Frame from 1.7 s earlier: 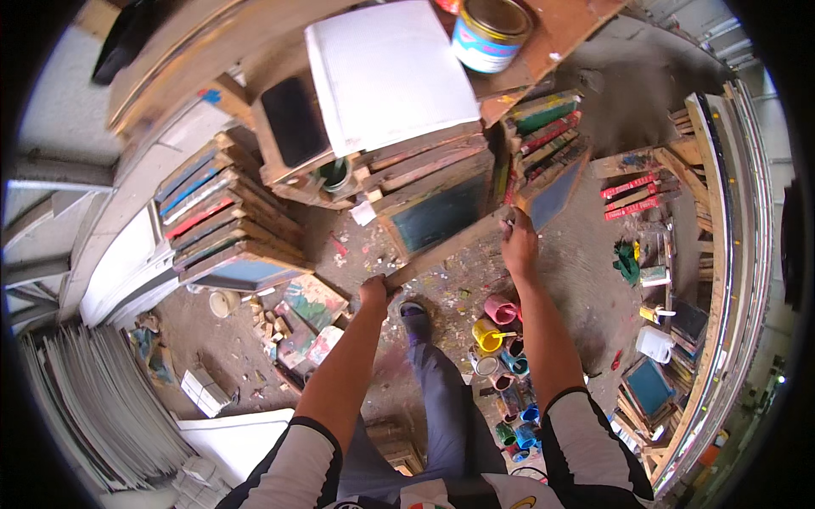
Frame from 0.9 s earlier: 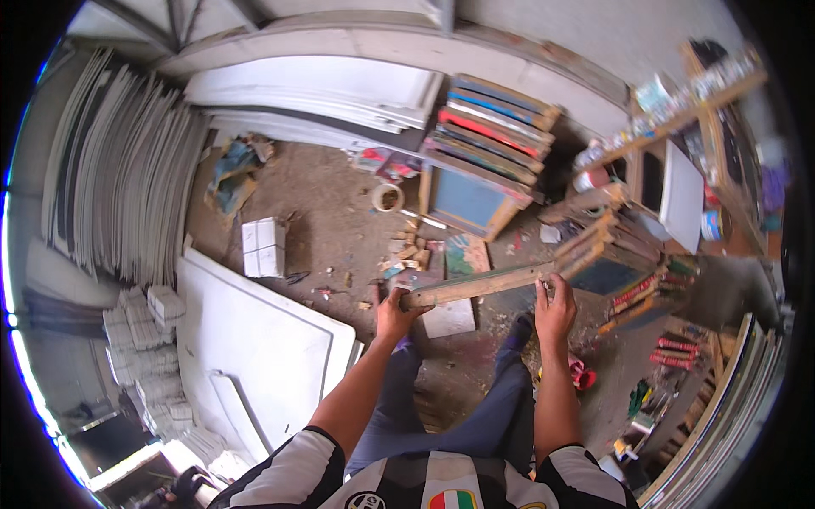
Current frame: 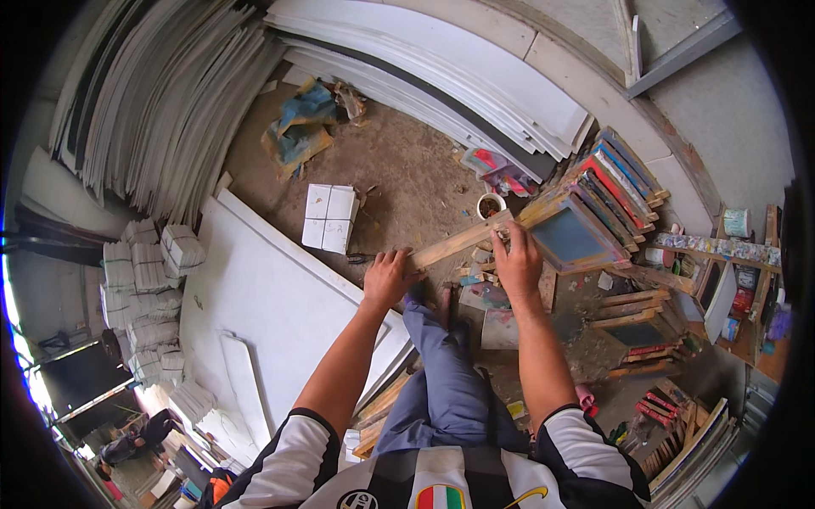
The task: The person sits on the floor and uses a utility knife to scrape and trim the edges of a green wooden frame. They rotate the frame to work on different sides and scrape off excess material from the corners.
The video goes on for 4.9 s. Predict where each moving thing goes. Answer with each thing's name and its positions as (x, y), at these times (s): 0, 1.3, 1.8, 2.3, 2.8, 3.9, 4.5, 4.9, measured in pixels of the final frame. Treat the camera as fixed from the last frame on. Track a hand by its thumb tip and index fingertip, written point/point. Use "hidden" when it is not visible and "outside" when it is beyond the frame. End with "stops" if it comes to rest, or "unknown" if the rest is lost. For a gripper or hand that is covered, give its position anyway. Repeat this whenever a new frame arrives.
wooden frame with green screen: (458, 243) (416, 211) (399, 197) (428, 184) (436, 175) (376, 133) (374, 139) (379, 143)
left hand: (420, 274)/(405, 253) (387, 231)/(368, 226) (378, 194)/(358, 204) (414, 179)/(395, 178) (422, 170)/(404, 164) (354, 122)/(345, 123) (353, 124)/(348, 126) (356, 128)/(353, 127)
right hand: (495, 234)/(508, 223) (451, 202)/(468, 185) (423, 231)/(439, 230) (416, 223)/(426, 228) (415, 205)/(421, 210) (345, 206)/(363, 215) (321, 197)/(331, 196) (311, 199)/(321, 193)

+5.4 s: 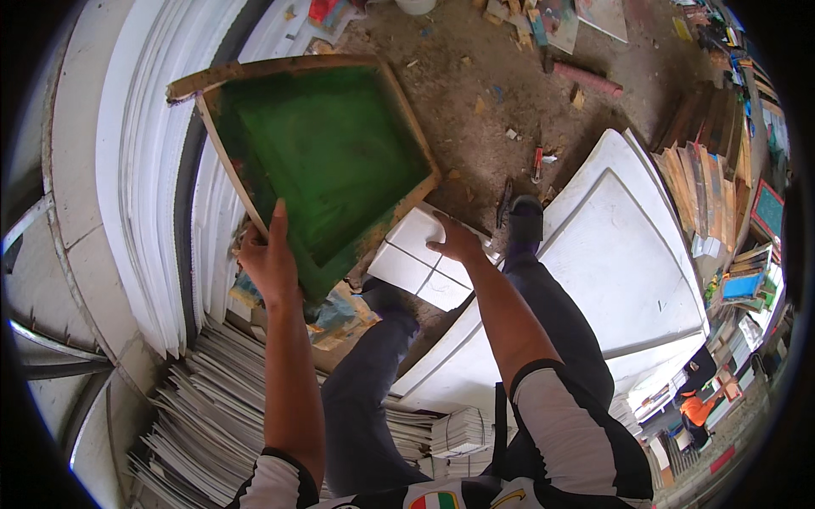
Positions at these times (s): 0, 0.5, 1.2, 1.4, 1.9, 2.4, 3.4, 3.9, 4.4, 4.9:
wooden frame with green screen: (316, 163) (365, 142) (479, 48) (508, 14) outside (502, 30) (491, 37) (419, 28) (508, 75) (449, 70)
red-handled hand tool: (537, 164) (537, 164) (537, 164) (537, 164) (537, 164) hidden hidden hidden (570, 99) (556, 102)
left hand: (277, 206)/(280, 211) (310, 191)/(303, 197) (443, 27)/(414, 40) outside/(421, 5) outside (444, 51)/(453, 8) (397, 64)/(389, 24) (346, 66)/(330, 36) (409, 129)/(417, 84) (335, 119)/(354, 73)
right hand: (427, 248)/(434, 214) (444, 228)/(450, 210) (484, 112)/(485, 110) (487, 42)/(490, 35) outside (487, 1)/outside (517, 143)/(531, 143) (532, 71)/(533, 72) (591, 62)/(566, 49) (544, 51)/(533, 53)

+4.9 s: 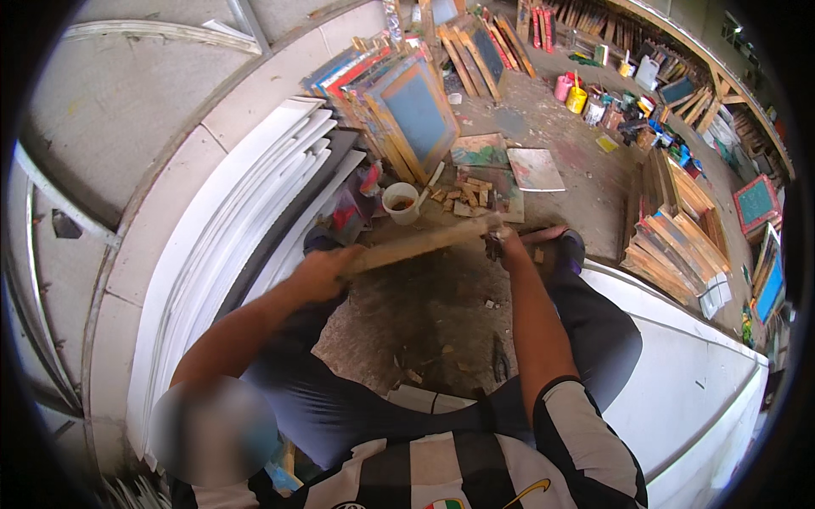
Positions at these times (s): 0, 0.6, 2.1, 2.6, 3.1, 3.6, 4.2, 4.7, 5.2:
wooden frame with green screen: (418, 244) (363, 230) (431, 202) (436, 214) (432, 210) (400, 207) (374, 215) (376, 215) (409, 230)
red-handled hand tool: (493, 246) (408, 190) (468, 198) (473, 185) (462, 177) (405, 180) (355, 208) (389, 211) (423, 214)
small white plastic tub: (401, 202) (399, 199) (491, 240) stops
crumpled red and grey rag: (353, 204) (353, 204) (353, 204) (366, 197) (372, 192) (334, 196) (241, 272) (267, 420) (247, 425)
left hand: (345, 281)/(358, 248) (301, 245)/(306, 221) (420, 240)/(405, 226) (365, 222)/(353, 222) (367, 222)/(362, 220) (351, 224)/(350, 212) (220, 310)/(217, 299) (250, 440)/(246, 436) (343, 305)/(317, 270)
right hand: (490, 222)/(485, 228) (428, 219)/(419, 205) (467, 194)/(480, 199) (466, 206)/(495, 202) (457, 199)/(487, 193) (403, 183)/(440, 167) (365, 189)/(397, 169) (372, 185)/(401, 164) (416, 202)/(445, 188)

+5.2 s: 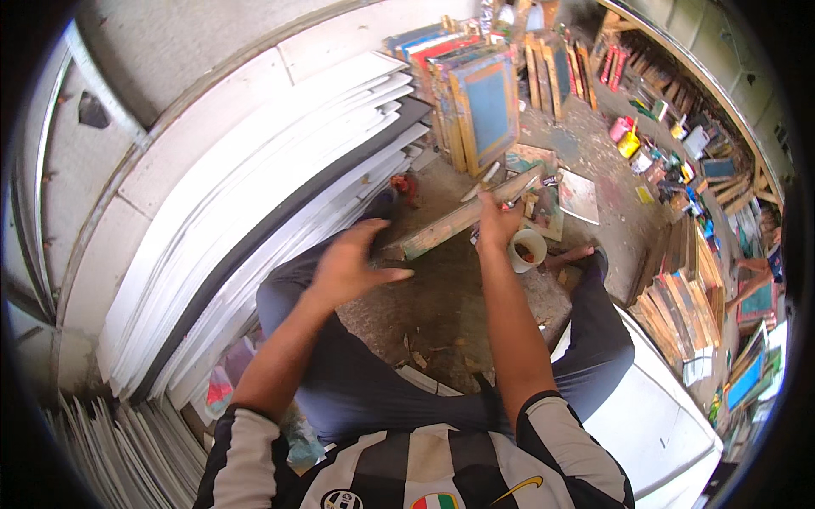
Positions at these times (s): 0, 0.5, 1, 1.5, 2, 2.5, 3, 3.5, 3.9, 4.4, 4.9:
wooden frame with green screen: (465, 216) (490, 204) (508, 192) (482, 192) (487, 198) (487, 194) (484, 203) (484, 225) (486, 224) (496, 218) (496, 218)
red-handled hand tool: (507, 206) (536, 210) (540, 204) (511, 210) (512, 236) (476, 243) (479, 267) (486, 280) (493, 277) (477, 266) (509, 267)
left hand: (394, 272)/(375, 229) (438, 259)/(452, 221) (450, 231)/(467, 198) (427, 219)/(424, 191) (430, 204)/(443, 203) (428, 201)/(440, 201) (434, 222)/(440, 224) (441, 259)/(442, 265) (440, 261)/(434, 271) (452, 220)/(460, 232) (488, 265)/(487, 273)
right hand: (482, 192)/(509, 187) (512, 193)/(537, 191) (522, 183)/(550, 191) (501, 189)/(531, 206) (500, 221)/(523, 224) (469, 247)/(476, 228) (476, 261)/(475, 258) (484, 276)/(486, 275) (491, 272)/(490, 273) (475, 270)/(471, 279) (493, 262)/(501, 262)

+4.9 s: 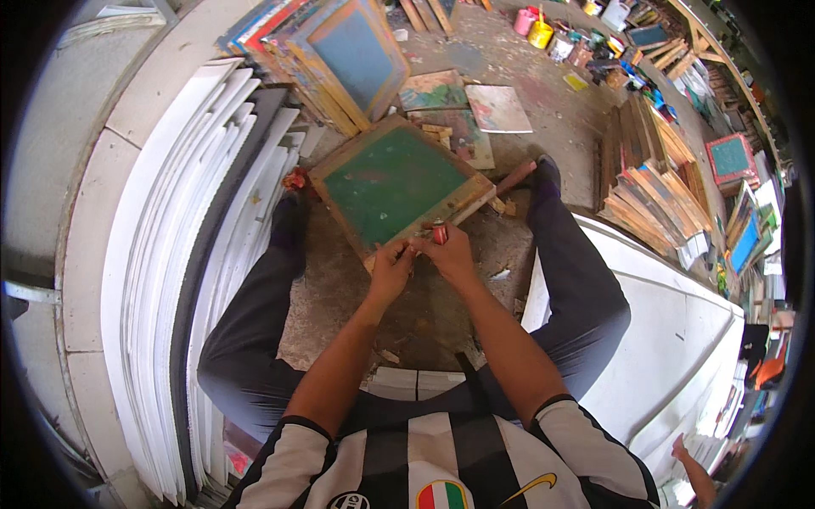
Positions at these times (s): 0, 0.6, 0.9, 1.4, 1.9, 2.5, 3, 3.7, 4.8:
wooden frame with green screen: (399, 186) (399, 186) (399, 186) (399, 186) (399, 186) (399, 186) (399, 186) (396, 177) (394, 170)
red-handled hand tool: (438, 234) (460, 258) (429, 252) (439, 240) (440, 238) (436, 244) (428, 246) (425, 276) (421, 264)
left hand: (413, 242)/(416, 249) (406, 236)/(405, 243) (372, 203)/(381, 208) (393, 211)/(401, 216) (410, 237)/(410, 230) (381, 196)/(386, 204) (374, 203)/(382, 211) (363, 218)/(374, 215) (364, 210)/(377, 207)
right hand: (415, 238)/(427, 230) (447, 261)/(465, 264) (419, 255)/(424, 242) (427, 242)/(434, 230) (435, 244)/(434, 223) (424, 250)/(428, 233) (417, 248)/(421, 230) (425, 284)/(422, 267) (420, 265)/(418, 253)

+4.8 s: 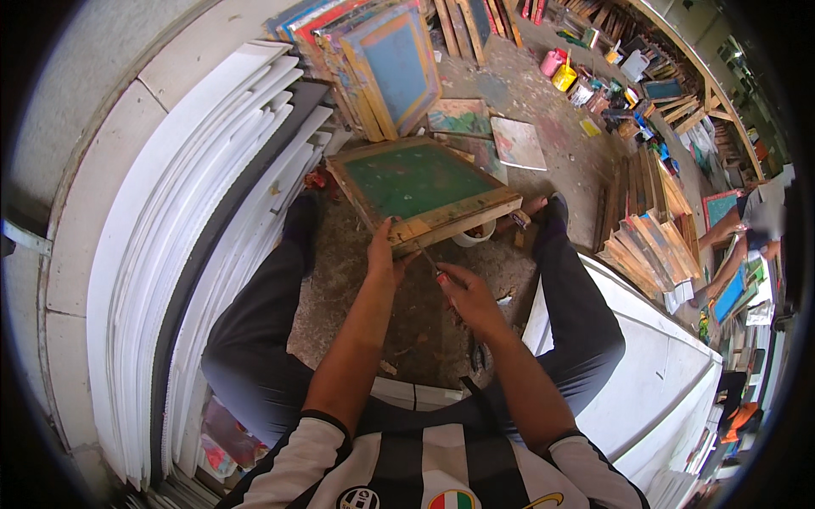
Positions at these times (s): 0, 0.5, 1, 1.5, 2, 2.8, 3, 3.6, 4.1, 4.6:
wooden frame with green screen: (420, 186) (419, 188) (419, 190) (414, 194) (409, 199) (416, 195) stops
red-handled hand tool: (442, 279) (443, 289) (425, 275) (427, 304) (421, 313) (426, 287) (427, 289) (443, 281) stops
left hand: (387, 220)/(399, 219) (385, 228)/(393, 222) (378, 229)/(385, 223) (375, 242)/(376, 236) (370, 249)/(379, 243) (384, 242)/(385, 239) (385, 243)/(386, 240) (388, 231)/(388, 226) stops
right hand: (442, 280)/(439, 268) (444, 281)/(435, 271) (432, 294)/(429, 267) (424, 289)/(418, 280) (418, 300)/(412, 291) (428, 292)/(425, 280) (429, 295)/(426, 275) (441, 284)/(439, 265) (438, 287)/(436, 273) (437, 285)/(437, 265)

